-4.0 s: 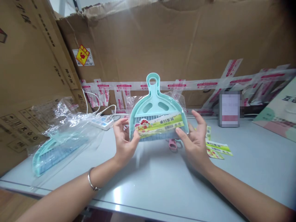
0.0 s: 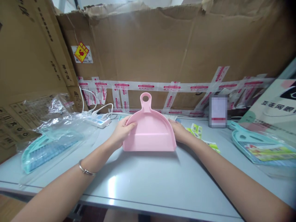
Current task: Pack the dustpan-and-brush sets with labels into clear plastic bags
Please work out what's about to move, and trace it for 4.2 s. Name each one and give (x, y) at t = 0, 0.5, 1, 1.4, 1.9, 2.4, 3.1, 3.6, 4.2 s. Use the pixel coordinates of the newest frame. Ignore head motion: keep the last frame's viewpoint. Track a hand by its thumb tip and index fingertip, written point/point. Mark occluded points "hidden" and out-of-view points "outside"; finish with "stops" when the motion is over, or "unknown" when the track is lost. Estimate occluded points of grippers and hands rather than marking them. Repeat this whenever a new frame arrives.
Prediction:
pink dustpan: (149, 131) (148, 127) (149, 129) (146, 138) (155, 140) (158, 142) (155, 142) (153, 139) (153, 142)
left hand: (140, 122)/(139, 118) (138, 120)/(137, 114) (137, 121)/(139, 112) (139, 116)/(146, 118) (152, 129)/(151, 121) (151, 129)/(151, 121) (148, 129)/(148, 121) stops

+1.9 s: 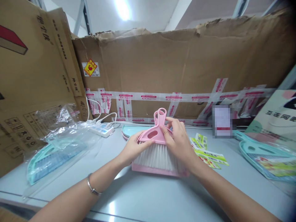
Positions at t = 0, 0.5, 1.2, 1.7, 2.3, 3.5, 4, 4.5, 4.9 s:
pink dustpan: (160, 152) (162, 153) (159, 153) (157, 151) (157, 154) (153, 139) stops
pink brush with white bristles: (157, 143) (160, 145) (158, 145) (159, 146) (158, 147) (151, 133) (151, 134) (150, 136) (149, 133)
green-yellow paper label: (212, 155) (212, 155) (212, 155) (212, 155) (212, 155) (212, 155) (197, 150) (157, 162) (147, 145)
left hand: (155, 140)/(155, 131) (155, 140)/(154, 131) (152, 139)/(152, 131) (151, 140)/(152, 133) (152, 140)/(153, 133) (145, 130)/(143, 125) (145, 130)/(144, 126) (146, 132)/(144, 129) (142, 126)/(144, 128)
right hand: (162, 126)/(161, 122) (159, 127)/(159, 122) (156, 128)/(156, 128) (153, 116)/(155, 119) (153, 124)/(154, 123) (203, 149)/(205, 147) (206, 152)/(210, 150) (165, 152)/(178, 148) (154, 142)/(164, 143)

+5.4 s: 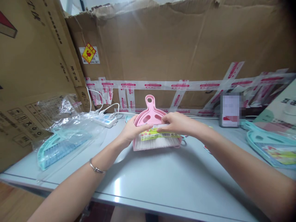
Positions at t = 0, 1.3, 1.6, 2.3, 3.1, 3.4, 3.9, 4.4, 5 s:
pink dustpan: (155, 128) (167, 127) (165, 129) (165, 130) (179, 136) (189, 129) (176, 141) (177, 131) (175, 129)
pink brush with white bristles: (154, 123) (163, 122) (162, 125) (161, 125) (176, 130) (186, 123) (171, 136) (173, 125) (171, 123)
green-yellow paper label: (158, 133) (169, 126) (169, 129) (168, 128) (182, 132) (199, 124) (177, 137) (179, 129) (178, 129)
clear plastic bag: (73, 125) (70, 125) (77, 119) (95, 103) (133, 120) (139, 116) (144, 112) (157, 107) (166, 106)
left hand: (153, 125)/(148, 115) (90, 134)/(86, 128) unknown
right hand: (159, 130)/(169, 129) (168, 124)/(169, 116) (168, 126)/(169, 116) (169, 125)/(168, 117) (182, 128)/(181, 121) (194, 124)/(190, 117) (176, 133)/(175, 127) (178, 129)/(180, 120) (178, 129)/(180, 120)

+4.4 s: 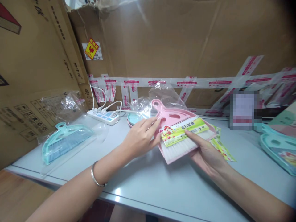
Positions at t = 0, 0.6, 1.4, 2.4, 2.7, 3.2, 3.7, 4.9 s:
pink dustpan: (181, 131) (179, 129) (179, 129) (169, 127) (169, 131) (163, 125) (164, 125) (167, 119)
pink brush with white bristles: (177, 125) (175, 123) (175, 123) (166, 122) (167, 125) (161, 120) (161, 120) (165, 114)
green-yellow paper label: (184, 130) (183, 131) (181, 134) (172, 134) (170, 135) (166, 130) (167, 131) (165, 120)
clear plastic bag: (160, 105) (170, 105) (169, 114) (164, 115) (165, 120) (162, 119) (163, 122) (166, 121)
left hand: (161, 134)/(163, 121) (139, 111)/(139, 107) (165, 136)/(163, 130) (156, 131)/(154, 123) (156, 129)/(154, 123) (148, 123)/(149, 122) (152, 125)/(155, 125) (156, 130)/(155, 127)
right hand: (183, 129)/(185, 120) (183, 129)/(185, 120) (178, 134)/(183, 122) (185, 126)/(183, 124) (182, 127)/(179, 127) (181, 138)/(174, 128) (177, 135)/(176, 132) (183, 128)/(182, 134)

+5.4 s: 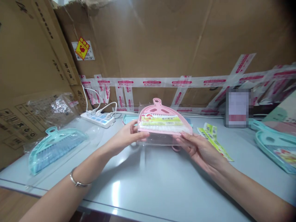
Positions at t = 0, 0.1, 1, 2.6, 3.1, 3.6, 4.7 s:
pink dustpan: (164, 120) (164, 119) (160, 113) hidden hidden outside outside
pink brush with white bristles: (162, 115) (163, 114) (160, 109) hidden hidden (293, 140) (293, 140)
green-yellow paper label: (161, 121) (162, 119) (160, 123) hidden hidden hidden outside
clear plastic bag: (163, 123) (164, 123) (160, 115) hidden hidden outside outside
teal dustpan: (130, 120) (130, 120) (130, 120) (130, 120) (137, 122) (131, 115) (153, 132)
left hand: (149, 135)/(149, 121) (145, 149)/(145, 112) (147, 129)/(140, 129) (131, 116)/(136, 118) (136, 132)/(130, 134) (117, 110)/(113, 109) (141, 122)/(141, 118)
right hand: (179, 133)/(180, 130) (180, 132)/(181, 130) (175, 144)/(184, 121) unknown

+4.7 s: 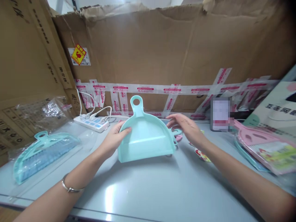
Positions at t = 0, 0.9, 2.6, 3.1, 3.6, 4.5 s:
teal dustpan: (145, 137) (142, 138) (149, 149) (146, 143) (145, 141) (143, 142)
teal brush with blue bristles: (176, 131) hidden (147, 143) (144, 138) (142, 136) (140, 135)
green-yellow paper label: (202, 154) (202, 154) (202, 154) (202, 154) (198, 160) hidden
left hand: (134, 128)/(135, 124) (131, 128)/(134, 121) (141, 133)/(143, 128) (137, 129)/(139, 128) (136, 127)/(137, 124) (136, 127)/(137, 126)

